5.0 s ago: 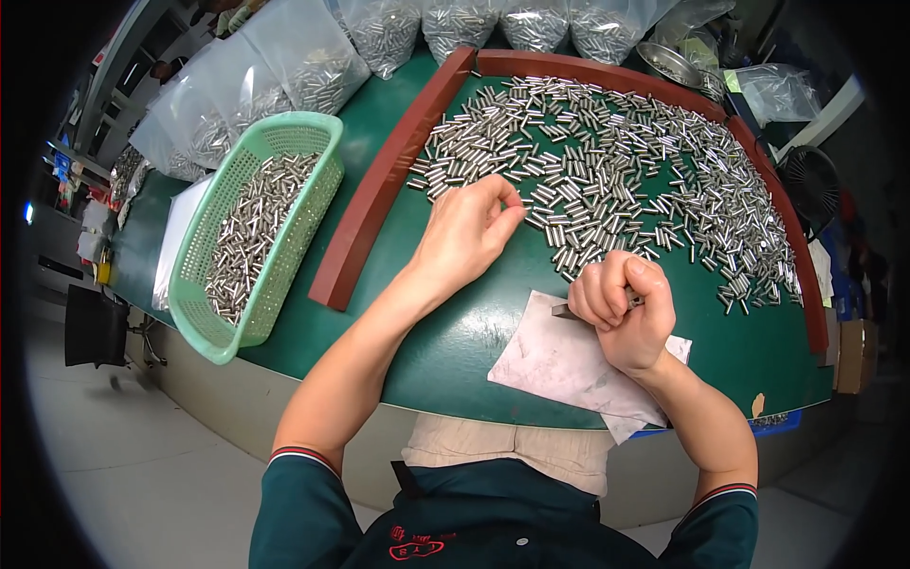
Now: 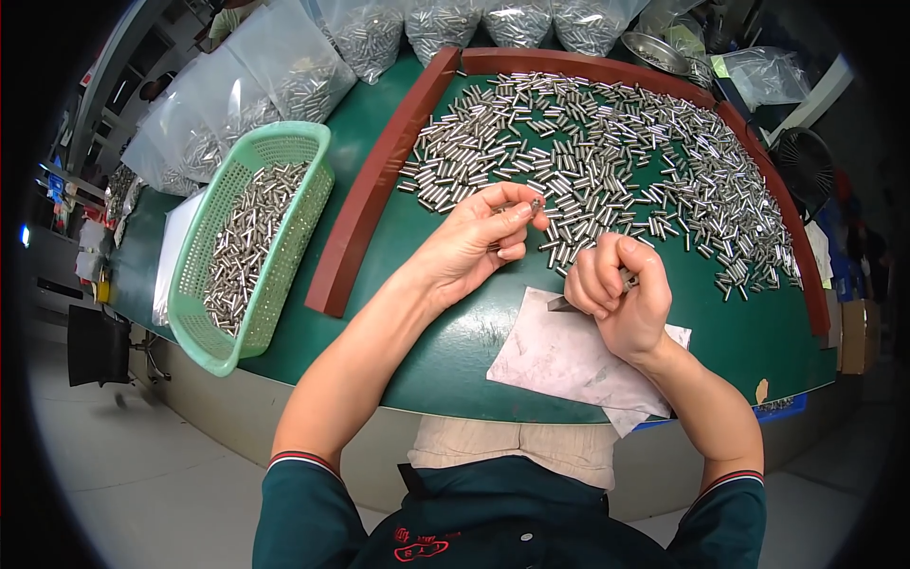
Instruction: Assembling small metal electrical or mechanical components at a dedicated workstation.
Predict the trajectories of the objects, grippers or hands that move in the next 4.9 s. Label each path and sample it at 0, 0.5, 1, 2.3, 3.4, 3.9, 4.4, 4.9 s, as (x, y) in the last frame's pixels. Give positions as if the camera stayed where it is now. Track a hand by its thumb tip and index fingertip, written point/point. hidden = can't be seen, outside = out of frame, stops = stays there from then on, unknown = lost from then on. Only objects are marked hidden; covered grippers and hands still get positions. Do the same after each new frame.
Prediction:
small metal tube: hidden hidden hidden (534, 203) hidden hidden hidden (527, 257)
left hand: (528, 206)/(533, 199) (506, 179)/(529, 201) (524, 227)/(517, 218) (525, 200)/(533, 202) (508, 215)/(496, 197) (456, 182)/(448, 176) (443, 196)/(435, 198) (518, 251)/(511, 245)

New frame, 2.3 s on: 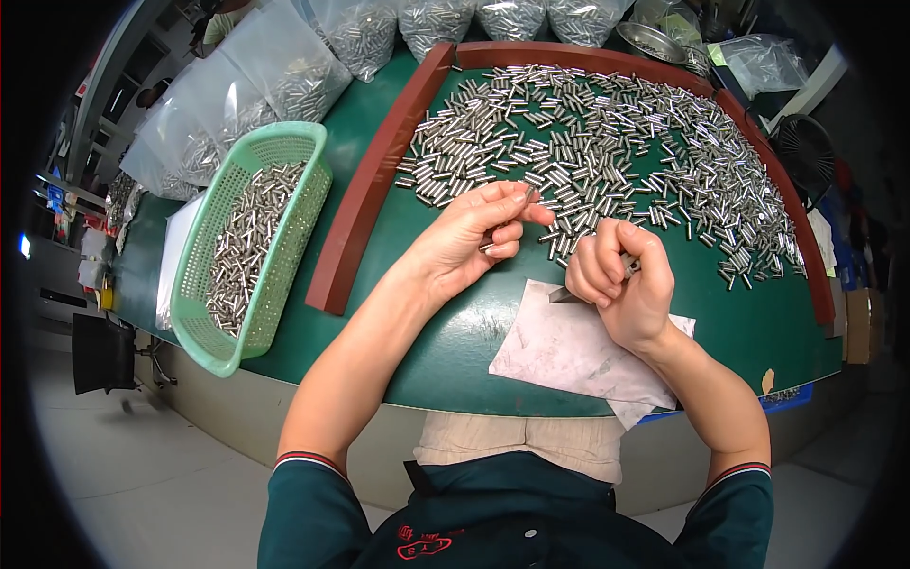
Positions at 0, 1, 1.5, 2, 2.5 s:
small metal tube: (530, 196) hidden hidden hidden (525, 251)
left hand: (521, 194)/(529, 196) (505, 210)/(493, 192) (452, 178)/(444, 173) (439, 192)/(431, 195) (516, 246)/(509, 239)
right hand: (618, 224)/(617, 277) (562, 211)/(546, 239) unknown

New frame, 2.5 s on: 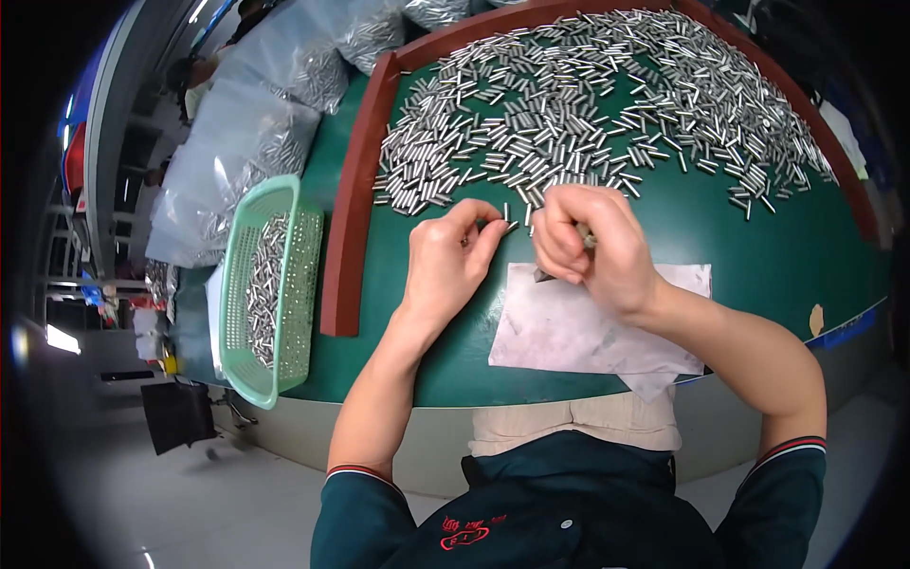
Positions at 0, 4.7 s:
handful of small metal tubes: (476, 230) (409, 206)
left hand: (498, 225)/(489, 220) (428, 184)/(436, 186)
right hand: (561, 201)/(584, 247) (579, 165)/(596, 217)

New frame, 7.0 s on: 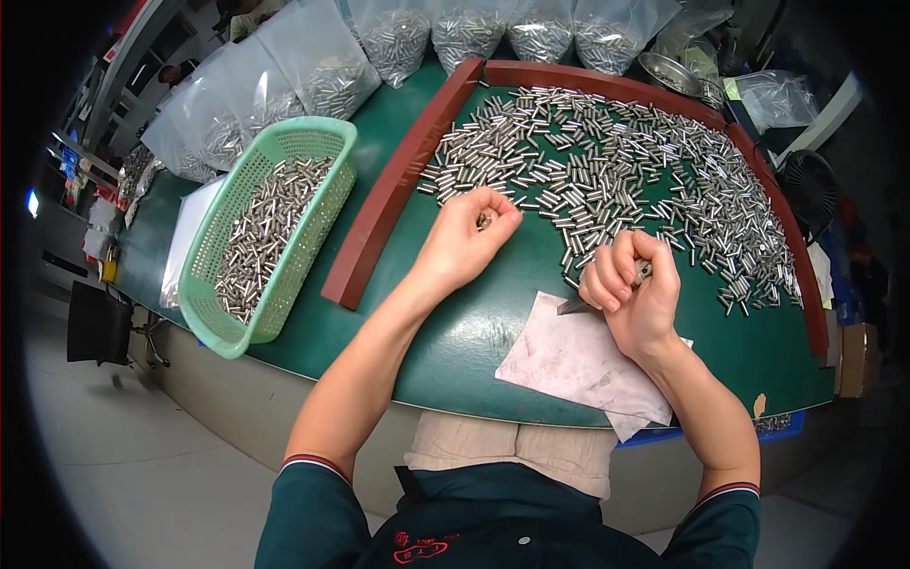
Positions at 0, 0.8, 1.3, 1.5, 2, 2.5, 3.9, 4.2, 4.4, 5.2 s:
metal deburring tool: (591, 297) (601, 295) (608, 294) (614, 295) (608, 299) (609, 300) (607, 300) (608, 300) (608, 301) (599, 303)
handful of small metal tubes: (485, 219) (481, 251) (521, 287) (527, 308) (525, 300) (524, 299) (527, 299) (528, 299) (528, 300) (484, 263)
small metal tube: hidden (523, 206) (553, 287) (559, 306) (558, 304) (559, 304) (559, 304) (560, 304) (560, 304) (528, 233)
left hand: (514, 216)/(504, 218) (515, 212)/(532, 214) (547, 292)/(543, 282) (547, 310)/(544, 301) stops

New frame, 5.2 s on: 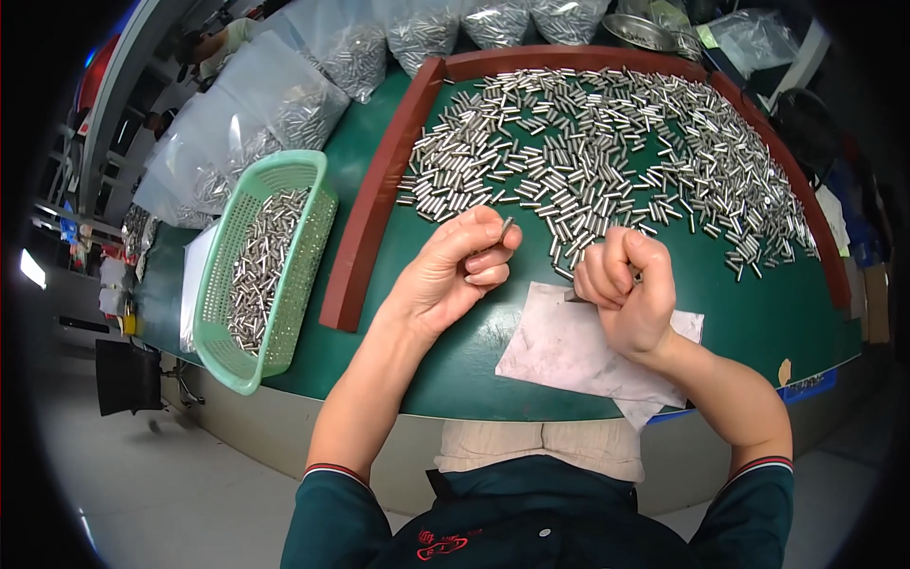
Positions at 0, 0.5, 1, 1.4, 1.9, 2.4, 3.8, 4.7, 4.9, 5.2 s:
handful of small metal tubes: (466, 266) (413, 219) hidden hidden hidden hidden hidden hidden hidden hidden
left hand: (494, 225)/(488, 226) (400, 171)/(424, 193) (232, 208)/(211, 206) (456, 216)/(444, 211) (449, 224)/(438, 225) (492, 227)/(505, 230) (431, 186)/(434, 197) (483, 212)/(476, 217) (476, 204)/(479, 210) (479, 205)/(496, 208)

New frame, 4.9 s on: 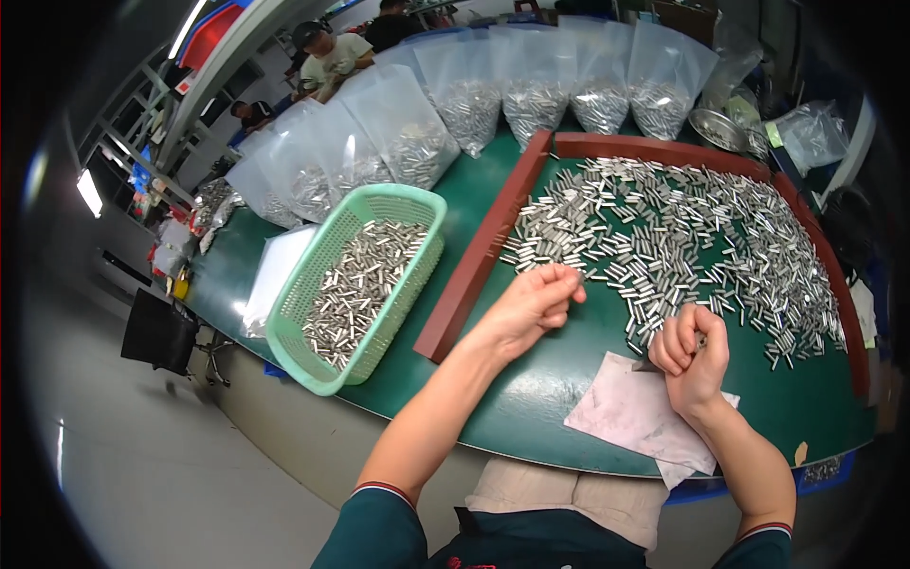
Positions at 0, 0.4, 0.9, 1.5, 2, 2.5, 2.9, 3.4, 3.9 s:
small metal tube: hidden (578, 286) (579, 288) (614, 360) (618, 361) (618, 362) (620, 362) (593, 306) hidden
left hand: (571, 279)/(573, 285) (573, 280)/(585, 285) (575, 282)/(586, 288) (611, 366)/(609, 356) (606, 364)/(599, 360) (608, 362)/(600, 361) (609, 361)/(599, 361) (589, 302)/(594, 308) (531, 263)/(525, 267)

